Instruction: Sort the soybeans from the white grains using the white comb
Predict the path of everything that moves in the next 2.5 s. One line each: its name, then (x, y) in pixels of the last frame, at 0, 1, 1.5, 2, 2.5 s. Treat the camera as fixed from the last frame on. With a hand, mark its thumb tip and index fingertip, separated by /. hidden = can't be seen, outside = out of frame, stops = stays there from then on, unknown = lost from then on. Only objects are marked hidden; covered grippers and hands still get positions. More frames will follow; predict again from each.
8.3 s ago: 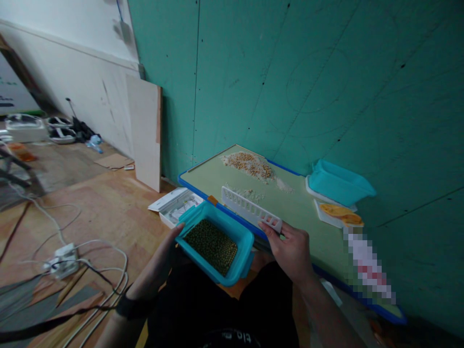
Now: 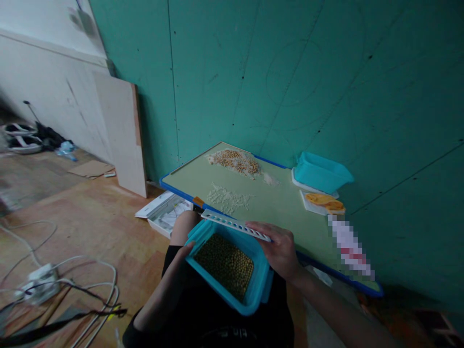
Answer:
white slotted plastic comb: (233, 225) (208, 219) (219, 208) (202, 191) (238, 192)
small scatter of white grains: (228, 199) (228, 199) (228, 199) (228, 199) (249, 194)
right hand: (254, 234)/(244, 226) (240, 230)/(219, 220) (240, 219)/(227, 212) (214, 205)/(211, 203) (249, 208)/(244, 207)

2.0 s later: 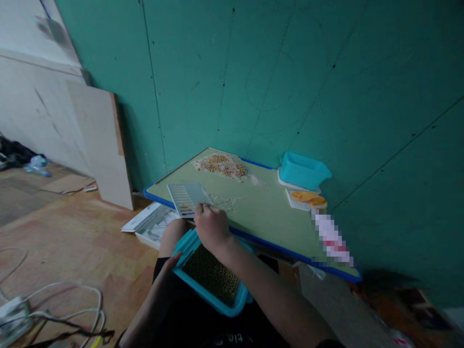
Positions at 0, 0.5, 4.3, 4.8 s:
white slotted plastic comb: (188, 198) (225, 197) (275, 194) (274, 186)
small scatter of white grains: (221, 202) (233, 198) hidden hidden
right hand: (202, 212)/(198, 210) (237, 211)/(232, 210) (291, 200)/(284, 202) (278, 194)/(277, 197)

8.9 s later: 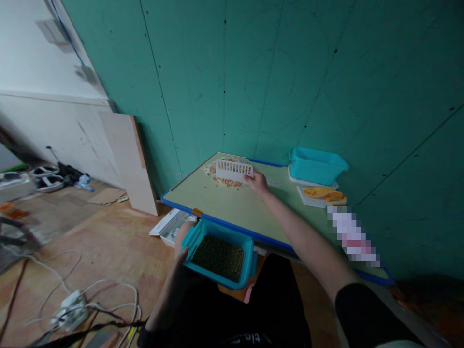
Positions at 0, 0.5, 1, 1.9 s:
white slotted plastic comb: (233, 172) (233, 172) (232, 171) (222, 176)
right hand: (242, 176)/(243, 176) (241, 176)/(243, 176) (239, 175)/(242, 177) (229, 176)/(230, 173)

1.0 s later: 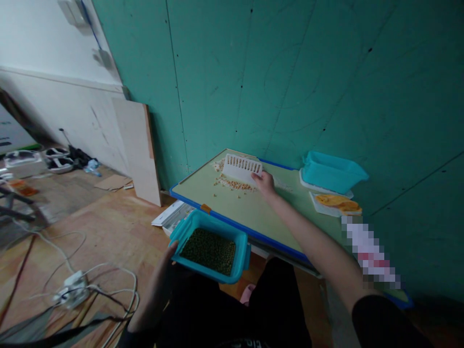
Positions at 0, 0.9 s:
white slotted plastic comb: (242, 169) (231, 173)
right hand: (249, 174)/(251, 176) (239, 175)/(241, 171)

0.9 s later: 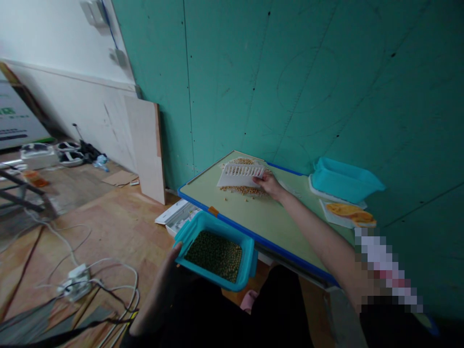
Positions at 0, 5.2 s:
white slotted plastic comb: (240, 176) (256, 209)
right hand: (248, 178)/(249, 175) (267, 219)/(267, 217)

